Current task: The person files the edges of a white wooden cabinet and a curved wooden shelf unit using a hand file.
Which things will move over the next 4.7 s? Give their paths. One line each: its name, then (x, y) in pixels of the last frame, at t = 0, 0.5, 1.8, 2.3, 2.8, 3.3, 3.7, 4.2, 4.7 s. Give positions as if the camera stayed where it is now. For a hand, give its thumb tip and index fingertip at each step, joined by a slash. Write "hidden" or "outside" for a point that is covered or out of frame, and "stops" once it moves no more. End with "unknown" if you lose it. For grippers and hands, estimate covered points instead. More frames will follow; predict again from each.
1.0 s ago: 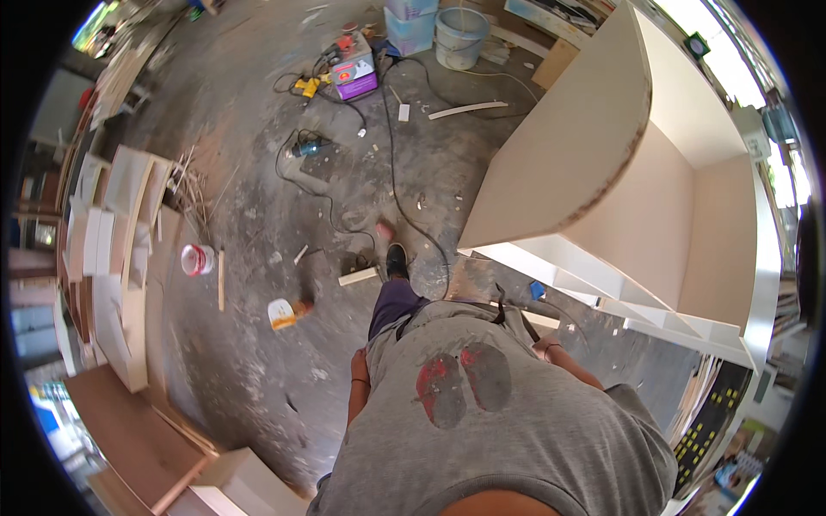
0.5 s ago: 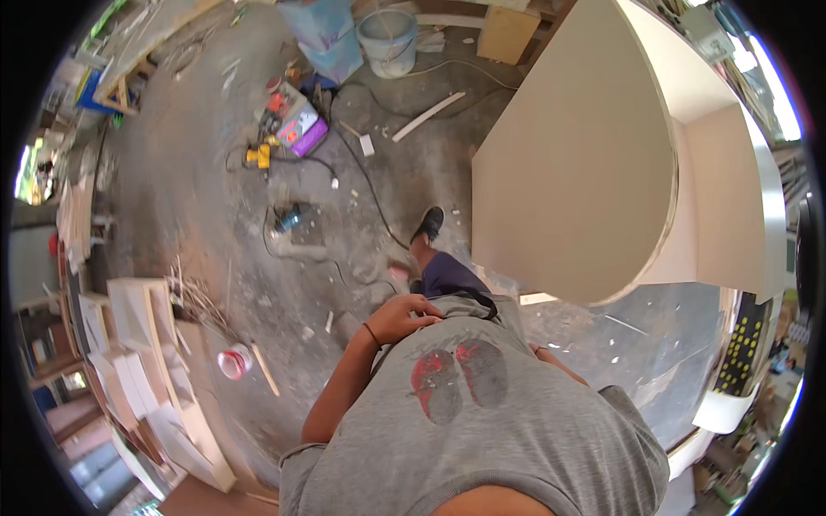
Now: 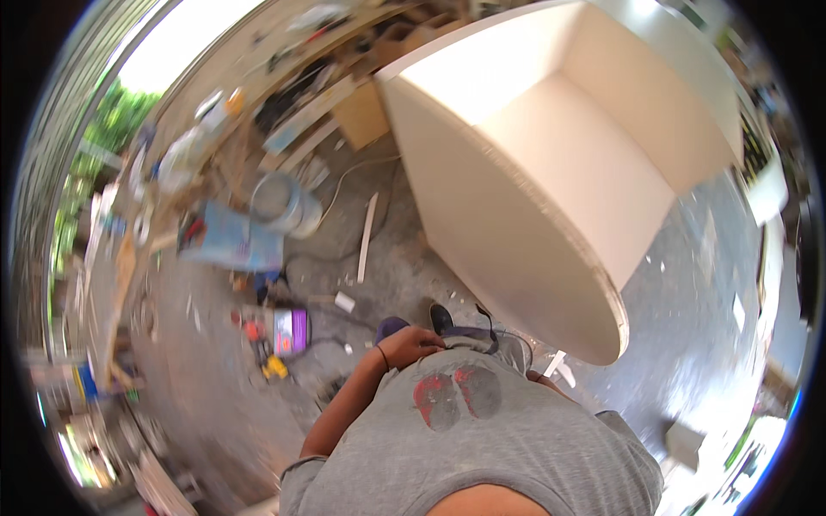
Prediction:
long flat metal hand file: (519, 345) (465, 366) (459, 358) (475, 326) (480, 326) (480, 326) (482, 328) (482, 330) (489, 328)
left hand: (439, 350)/(442, 347) (402, 315)/(403, 318) (429, 298)/(436, 294) (452, 301)/(461, 299) (472, 325)/(483, 327) (512, 346)/(522, 347) (500, 276)/(503, 274) (502, 269)/(501, 272) (503, 270)/(504, 265)
right hand: (522, 385)/(522, 383) (441, 378)/(438, 382) (437, 363)/(429, 362) (459, 338)/(453, 338) (466, 339)/(460, 338) (467, 337)/(461, 336) (468, 343)/(462, 343) (471, 344)/(465, 346) (477, 341)/(471, 343)

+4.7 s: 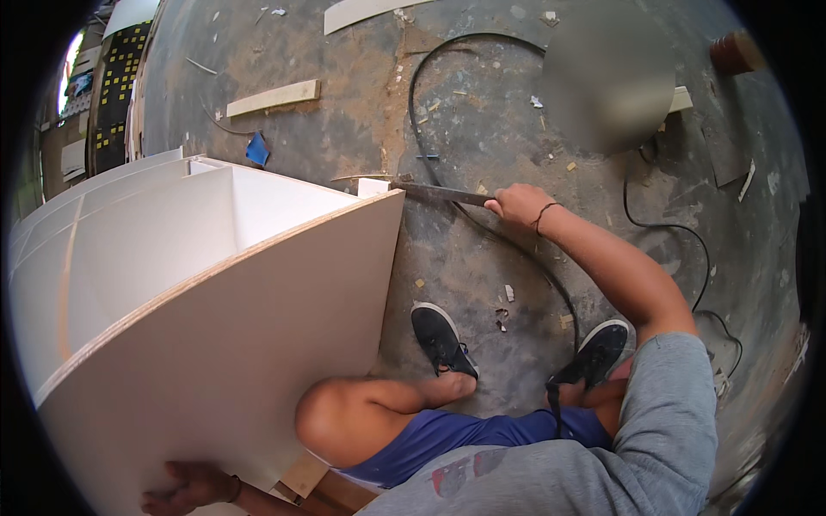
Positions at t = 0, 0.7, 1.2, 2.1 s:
long flat metal hand file: (447, 193) (479, 169) (495, 194) (442, 206)
left hand: (163, 460)/(145, 495) (402, 205)/(402, 190) (395, 189)/(392, 187) (399, 189)/(368, 189)
right hand: (491, 204)/(506, 207) (516, 217)/(517, 210) (537, 240)/(530, 220) (487, 230)/(475, 219)

